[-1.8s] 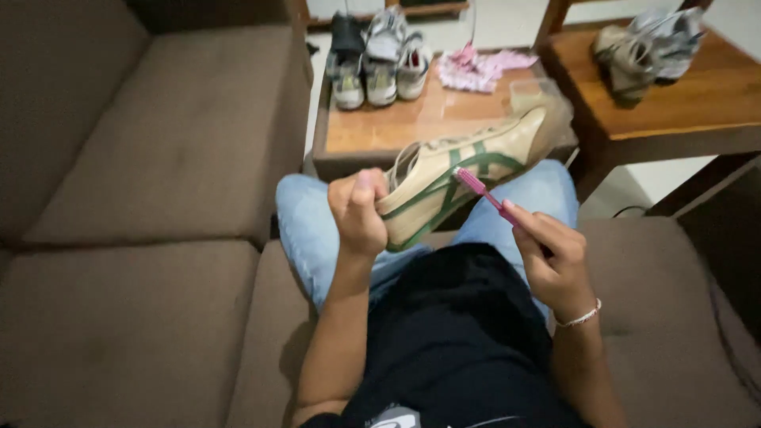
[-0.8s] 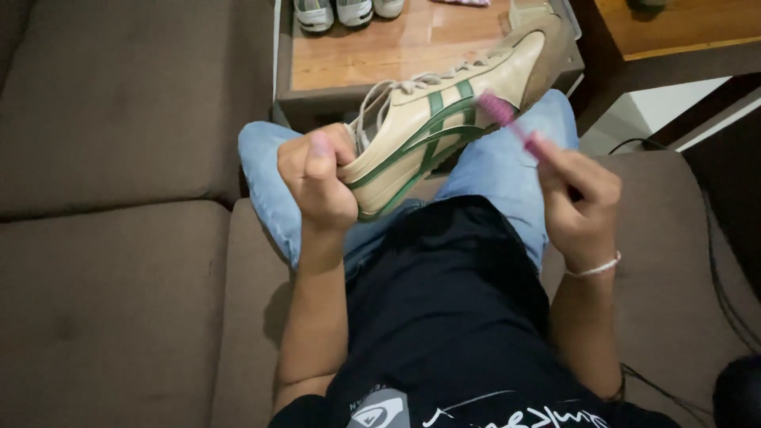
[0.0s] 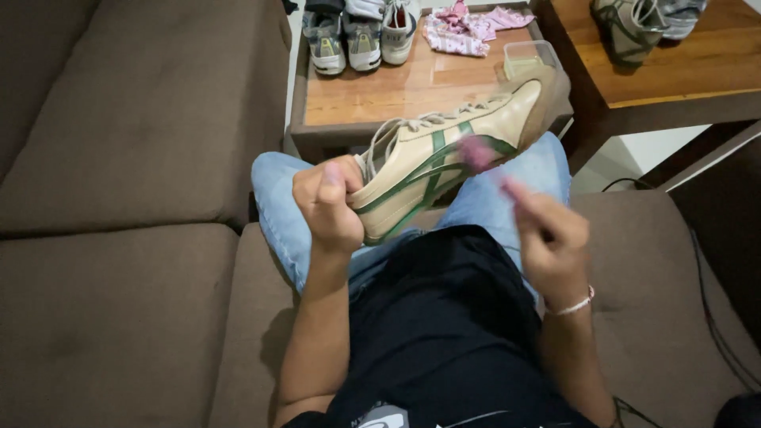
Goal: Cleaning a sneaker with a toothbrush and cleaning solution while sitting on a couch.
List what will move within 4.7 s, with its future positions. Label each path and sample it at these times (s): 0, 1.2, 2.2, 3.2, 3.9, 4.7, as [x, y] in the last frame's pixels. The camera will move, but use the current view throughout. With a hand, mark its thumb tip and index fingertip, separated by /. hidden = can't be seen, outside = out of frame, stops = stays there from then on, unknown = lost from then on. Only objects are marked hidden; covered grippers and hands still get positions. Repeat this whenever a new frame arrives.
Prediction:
beige sneaker with green stripes: [449, 150] [436, 145] [398, 112] [387, 95] [412, 132] [432, 159]
pink toothbrush: [499, 178] [495, 173] [554, 102] [515, 67] [480, 135] [518, 97]
left hand: [334, 164]/[357, 206] [326, 161]/[350, 205] [345, 107]/[346, 146] [341, 95]/[343, 128] [299, 140]/[330, 187] [360, 149]/[361, 186]
right hand: [515, 201]/[503, 180] [511, 197]/[502, 177] [550, 129]/[561, 100] [520, 98]/[517, 74] [497, 175]/[488, 143] [547, 122]/[484, 104]

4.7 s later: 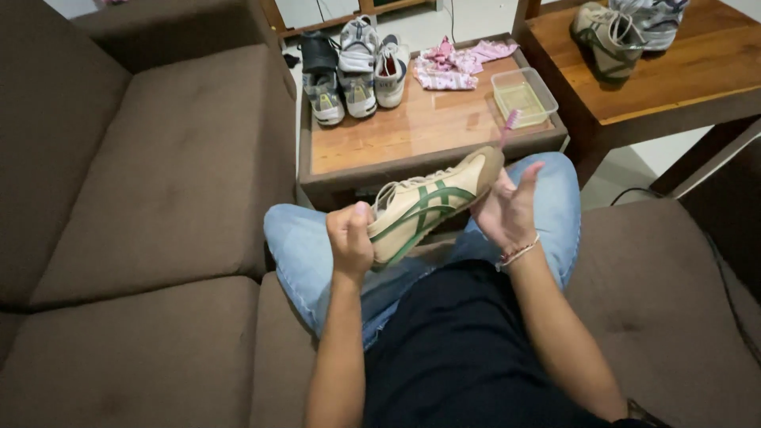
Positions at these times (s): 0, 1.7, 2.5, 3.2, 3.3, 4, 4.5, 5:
beige sneaker with green stripes: [430, 203] [463, 175] [445, 179] [404, 148] [406, 148] [393, 153] [402, 179] [408, 179]
pink toothbrush: [504, 137] [543, 138] [495, 131] [518, 104] [518, 101] [429, 179] [474, 174] [426, 222]
right hand: [535, 158]/[474, 146] [520, 147]/[494, 138] [516, 151]/[480, 154] [528, 121]/[515, 102] [528, 121]/[516, 95] [461, 185]/[443, 172] [488, 217]/[467, 194] [462, 233]/[442, 216]

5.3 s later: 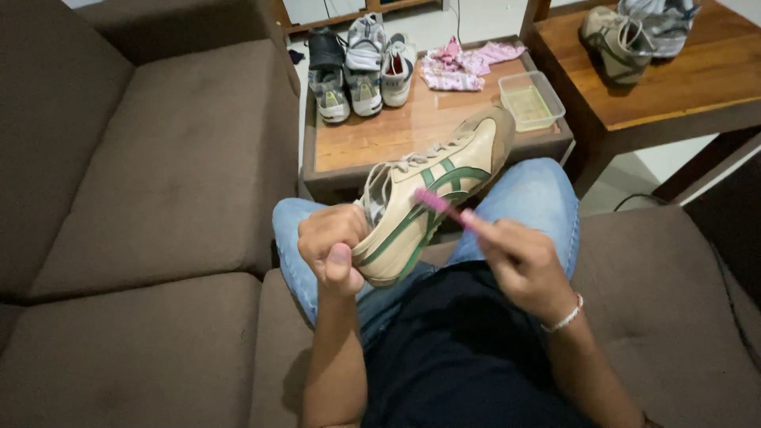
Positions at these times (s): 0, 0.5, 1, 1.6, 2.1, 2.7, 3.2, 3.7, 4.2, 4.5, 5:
beige sneaker with green stripes: [430, 193] [451, 190] [413, 99] [383, 136] [403, 153] [396, 160] [391, 168] [373, 173] [380, 171] [391, 167] [400, 157]
pink toothbrush: [455, 215] [554, 114] [568, 134] [460, 147] [447, 183] [443, 197] [433, 258] [437, 251] [448, 212] [433, 244] [439, 214]
left hand: [346, 247]/[358, 263] [348, 186]/[337, 197] [367, 100]/[392, 74] [345, 117]/[373, 99] [384, 112]/[416, 104] [372, 114]/[404, 103] [359, 121]/[417, 124] [346, 124]/[412, 138] [340, 129]/[404, 132] [348, 129]/[388, 123] [360, 125]/[384, 114]
right hand: [494, 230]/[480, 216] [555, 169]/[513, 136] [489, 160]/[518, 136] [475, 187]/[466, 157] [480, 194]/[463, 179] [476, 217]/[454, 203] [475, 252]/[444, 245] [480, 248]/[454, 235] [477, 232]/[455, 216] [478, 248]/[449, 235] [486, 227]/[454, 218]

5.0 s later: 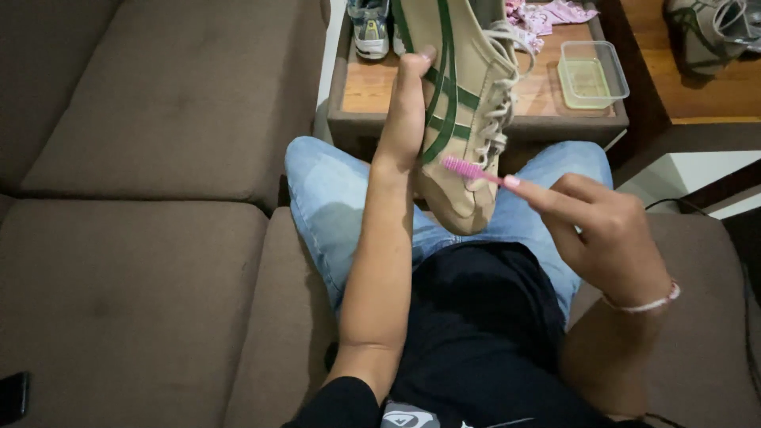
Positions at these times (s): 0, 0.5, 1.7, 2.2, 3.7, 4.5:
beige sneaker with green stripes: [458, 105] [446, 94] [426, 123] [439, 118] [471, 144] [469, 146]
pink toothbrush: [491, 178] [501, 189] [522, 202] [509, 177] [556, 101] [530, 143]
left hand: [423, 55]/[449, 49] [391, 60]/[417, 34] [389, 89]/[453, 40] [381, 81]/[459, 28] [474, 94]/[484, 98] [470, 90]/[485, 99]
right hand: [540, 202]/[509, 186] [550, 221]/[517, 196] [553, 219]/[539, 193] [537, 191]/[522, 177] [569, 142]/[561, 117] [554, 178]/[542, 154]

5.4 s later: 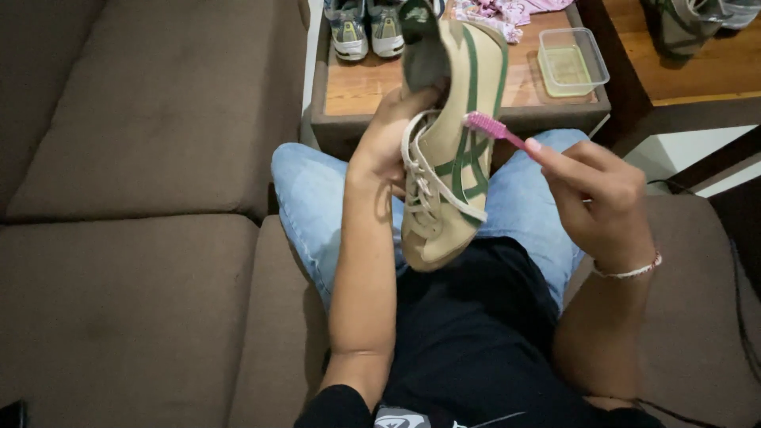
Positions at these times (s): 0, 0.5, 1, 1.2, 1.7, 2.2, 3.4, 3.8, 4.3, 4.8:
beige sneaker with green stripes: [451, 140] [459, 151] [452, 137] [418, 130] [408, 128] [430, 147] [453, 155] [449, 147] [443, 136] [445, 140]
pink toothbrush: [512, 139] [514, 155] [472, 199] [472, 169] [464, 153] [488, 143] [526, 149] [520, 167] [513, 162] [529, 135]
left hand: [444, 88]/[458, 95] [458, 106]/[468, 107] [445, 93]/[455, 103] [408, 79]/[422, 78] [395, 81]/[405, 73] [421, 91]/[433, 90] [452, 95]/[460, 90] [439, 91]/[447, 89] [429, 78]/[439, 84] [436, 84]/[446, 88]
right hand: [541, 178]/[528, 152] [547, 179]/[534, 158] [519, 203]/[502, 182] [510, 188]/[491, 169] [501, 185]/[478, 167] [528, 162]/[503, 147] [549, 176]/[531, 152] [539, 186]/[524, 162] [538, 195]/[522, 169] [550, 173]/[539, 148]

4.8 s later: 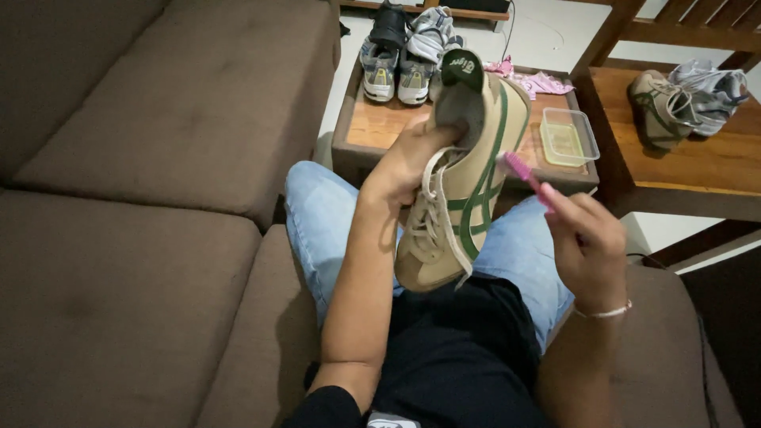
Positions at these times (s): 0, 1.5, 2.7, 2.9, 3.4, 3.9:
beige sneaker with green stripes: [463, 176] [467, 183] [463, 189] stops
pink toothbrush: [534, 184] [492, 217] [546, 155] [519, 190] [496, 224] [524, 206]
left hand: [464, 128]/[470, 134] [475, 132]/[482, 136] [471, 145]/[486, 142] [472, 144]/[485, 139] [460, 139]/[471, 141] [464, 143]/[475, 144]
right hand: [547, 220]/[542, 195] [539, 224]/[517, 205] [553, 188]/[543, 170] [539, 204]/[529, 185] [532, 232]/[522, 209] [545, 227]/[536, 203]

